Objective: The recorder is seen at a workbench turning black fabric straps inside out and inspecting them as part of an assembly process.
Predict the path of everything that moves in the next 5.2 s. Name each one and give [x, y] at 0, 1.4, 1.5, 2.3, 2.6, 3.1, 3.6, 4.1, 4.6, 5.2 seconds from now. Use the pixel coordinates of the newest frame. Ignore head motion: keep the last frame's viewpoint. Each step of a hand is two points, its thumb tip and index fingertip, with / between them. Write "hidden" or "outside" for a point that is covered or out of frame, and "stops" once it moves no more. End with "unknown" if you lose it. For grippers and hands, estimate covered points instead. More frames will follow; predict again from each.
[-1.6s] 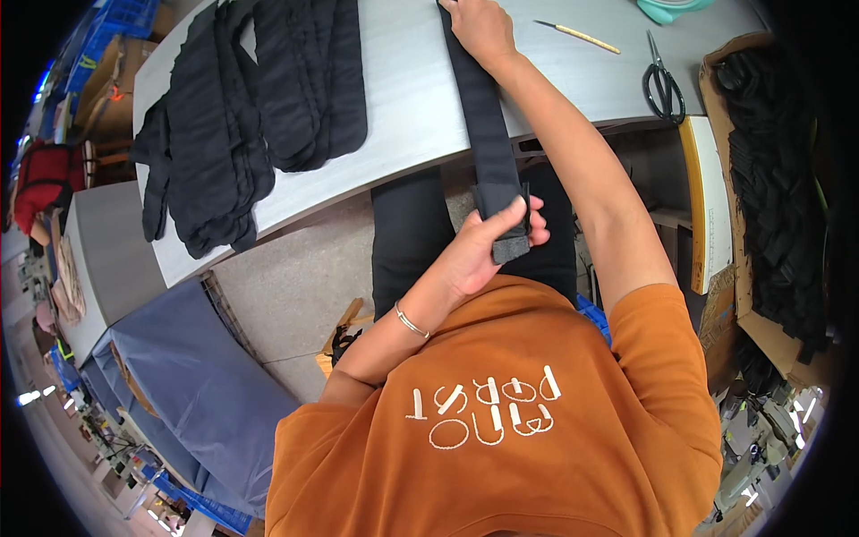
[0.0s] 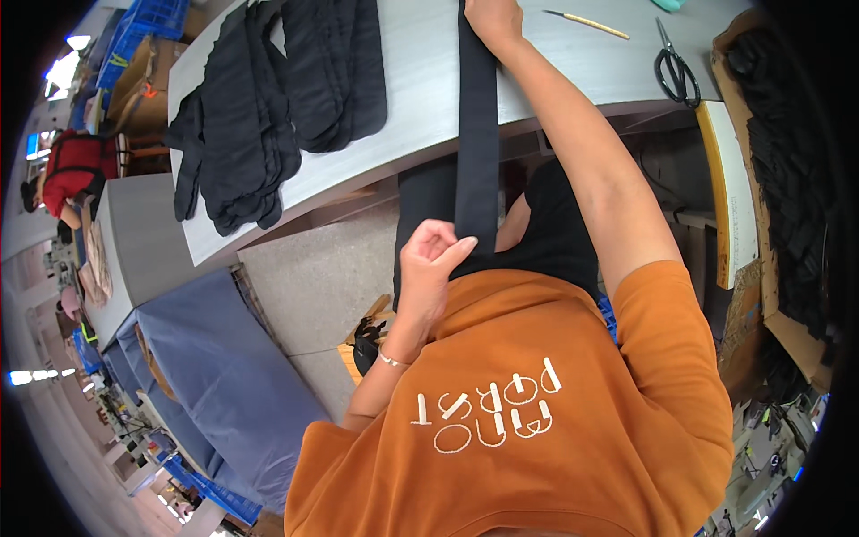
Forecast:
padded black fabric strap: [478, 128] [499, 115] [490, 125] [574, 215] [577, 226] [577, 208] [540, 177] [511, 147] [545, 173] [560, 217]
wooden-handled awl: [589, 23] [589, 23] [589, 23] [589, 23] [589, 23] [589, 23] [589, 23] [581, 30] [537, 121] [620, 171]
left hand: [468, 243]/[450, 239] [531, 230]/[534, 240] [528, 226]/[530, 232] [523, 117]/[531, 104] [545, 130]/[543, 114] [507, 103]/[548, 91] [487, 112]/[505, 111] [453, 100]/[465, 89] [505, 125]/[515, 105] [531, 167]/[536, 140]
right hand: outside [441, 29]/outside [450, 72]/[476, 18] [592, 273]/[575, 246] [592, 282]/[575, 264] [594, 250]/[573, 249] [584, 136]/[576, 125] [561, 12]/[564, 11] [549, 123]/[539, 97] [575, 168]/[564, 153]

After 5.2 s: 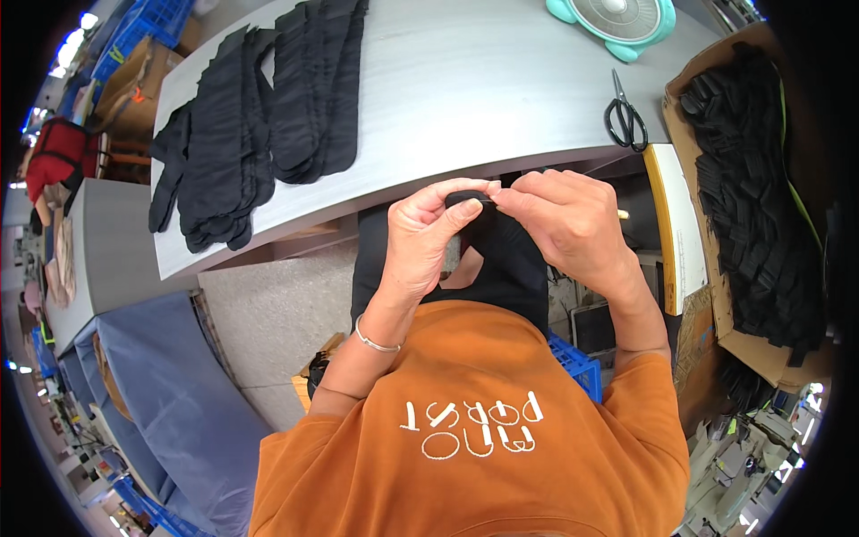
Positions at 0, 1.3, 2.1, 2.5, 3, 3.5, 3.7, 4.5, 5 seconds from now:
padded black fabric strap: [502, 250] [479, 177] [467, 177] [515, 177] [494, 164] [505, 181] [572, 187] hidden hidden
wooden-handled awl: [557, 208] [524, 227] hidden hidden hidden hidden hidden hidden [567, 123]
left hand: [478, 206]/[484, 183] [457, 70]/[423, 38] [464, 82]/[441, 57] [492, 217]/[490, 216] [469, 223]/[468, 221] [501, 269]/[500, 263] [521, 303]/[522, 281] [331, 115]/[320, 105] [288, 125]/[283, 127]
right hand: [516, 207]/[506, 193] [497, 236]/[498, 240] [509, 254]/[497, 264] [501, 237]/[489, 248] [486, 225]/[491, 225] [509, 229]/[510, 224] [564, 243]/[572, 250] [568, 361]/[571, 366] [546, 114]/[546, 93]

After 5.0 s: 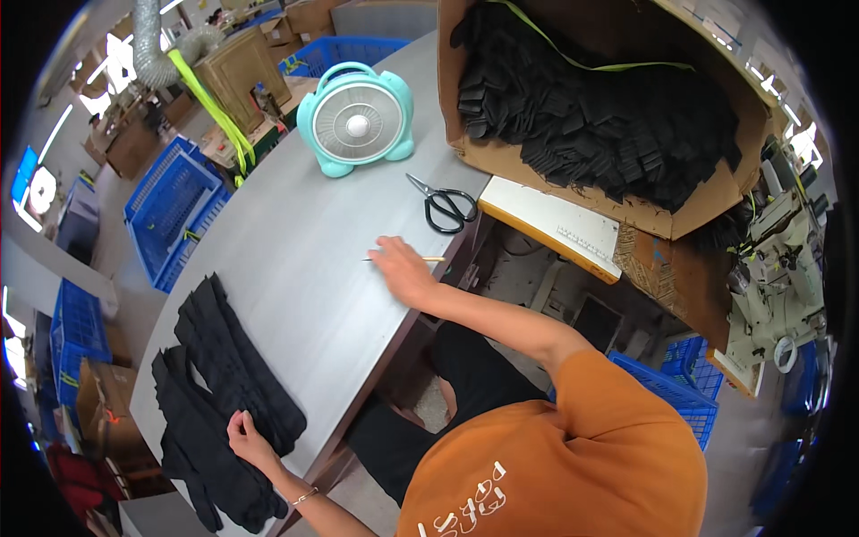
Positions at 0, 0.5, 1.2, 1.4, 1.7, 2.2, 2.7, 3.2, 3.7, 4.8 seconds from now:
wooden-handled awl: [407, 259] [379, 245] stops
dark gray foam strip: hidden hidden hidden [577, 130] [494, 260] [390, 329] [400, 334] [473, 348] [467, 323] [429, 358]
black fabric sleeve: [247, 365] [249, 364] [291, 338] [283, 340] [308, 329] [286, 318] [289, 316] [289, 316] [287, 314] [307, 320]
black fabric sleeve: hidden [249, 369] [294, 338] [288, 336] [313, 326] [291, 312] [283, 315] stops
left hand: [244, 413]/[242, 415] [301, 372]/[291, 364] [357, 352]/[345, 341] [344, 346]/[331, 341] [313, 314]/[277, 313] [305, 299]/[277, 290] [411, 346]/[420, 347] [458, 349]/[457, 352] [346, 356]/[337, 349] [366, 359]/[368, 353]
right hand: [389, 266]/[375, 252] [444, 207]/[443, 186] [575, 104]/[582, 97] [594, 175]/[603, 168] [529, 303]/[524, 284] [484, 375]/[480, 358] [493, 366]/[487, 355] [446, 325]/[441, 297] [392, 313]/[382, 302] [398, 361]/[389, 335]

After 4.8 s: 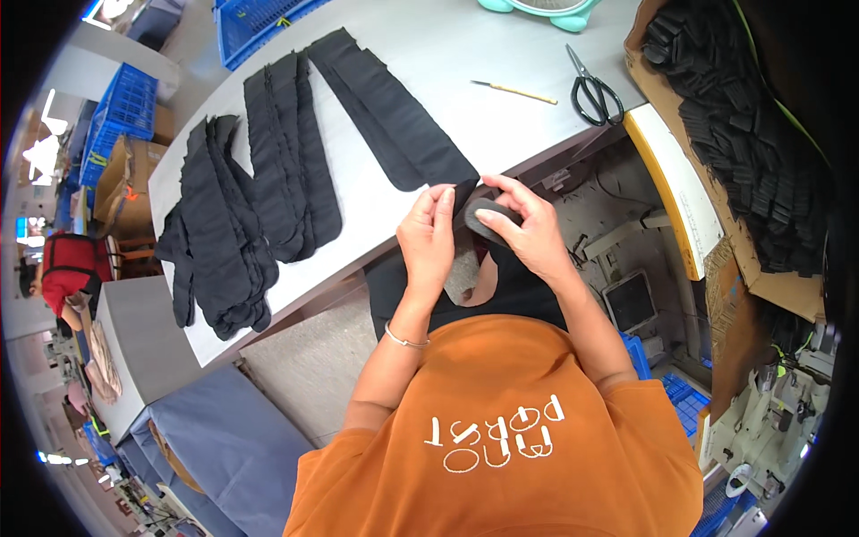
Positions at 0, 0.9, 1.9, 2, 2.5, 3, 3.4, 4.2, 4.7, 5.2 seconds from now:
dark gray foam strip: [517, 230] [512, 239] [492, 250] [492, 250] [495, 253] [491, 253] [490, 244] [514, 252] [514, 244] [524, 256]
black fabric sleeve: [407, 121] [416, 136] [418, 142] [421, 141] [419, 140] [424, 143] [425, 141] [452, 141] stops
left hand: [450, 193]/[453, 189] [456, 227]/[456, 206] [456, 222]/[464, 219] [460, 224]/[468, 222] [468, 225]/[470, 225] [462, 225]/[461, 225] [469, 217]/[462, 215] [506, 225]/[501, 227] [505, 220]/[499, 220] [510, 221]/[507, 218]
right hand: [484, 214]/[487, 183] [462, 217]/[471, 200] [471, 226]/[485, 202] [473, 225]/[490, 204] [476, 234]/[484, 229] [475, 234]/[485, 233] [479, 219]/[493, 215] [514, 217]/[528, 212] [510, 227]/[522, 221] [517, 219]/[517, 212]

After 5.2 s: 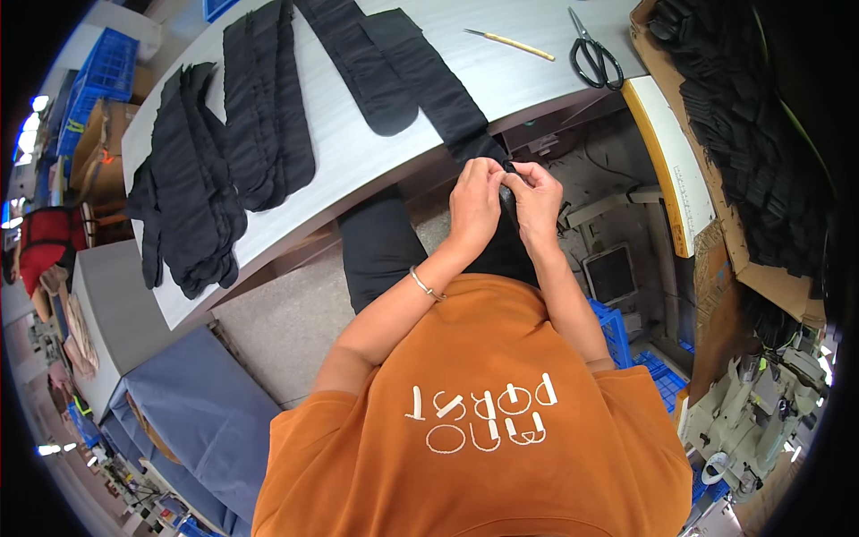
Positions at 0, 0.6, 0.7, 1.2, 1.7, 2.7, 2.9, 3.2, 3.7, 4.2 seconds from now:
dark gray foam strip: [510, 212] [518, 219] [518, 219] [504, 218] [519, 220] [502, 217] [503, 216] [505, 207] [508, 192] [511, 177]
black fabric sleeve: [438, 87] [447, 92] [447, 91] [453, 97] [456, 93] [443, 96] [444, 97] [446, 91] [444, 85] [436, 86]
left hand: [498, 173]/[494, 170] [491, 165]/[495, 173] [494, 161]/[505, 167] [509, 175]/[517, 179] [500, 173]/[504, 181] [490, 158]/[505, 164] [502, 165]/[513, 169] [517, 168]/[528, 179] [499, 140]/[517, 157] [497, 142]/[512, 152]
right hand: [504, 173]/[505, 166] [512, 176]/[515, 171] [509, 180]/[512, 175] [505, 182]/[518, 170] [514, 172]/[513, 163] [500, 180]/[507, 175] [506, 177]/[532, 164] [510, 168]/[526, 148] [504, 157]/[520, 133] [503, 192]/[494, 155]

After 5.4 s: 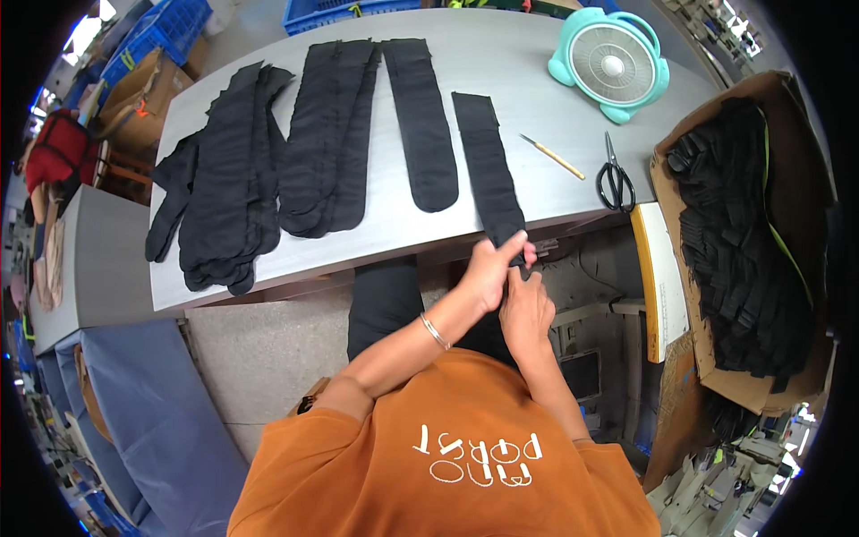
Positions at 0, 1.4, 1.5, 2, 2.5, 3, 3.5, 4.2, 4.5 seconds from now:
black fabric sleeve: [489, 172] [489, 173] [489, 175] [503, 195] [487, 190] [485, 192] [505, 196] [481, 192] [489, 203]
left hand: [527, 239]/[529, 248] [512, 218]/[520, 232] [516, 232]/[523, 243] [522, 239]/[525, 248] [520, 226]/[527, 237] [519, 245]/[524, 256] [526, 250]/[532, 260] [513, 232]/[519, 246] [517, 258]/[524, 266]

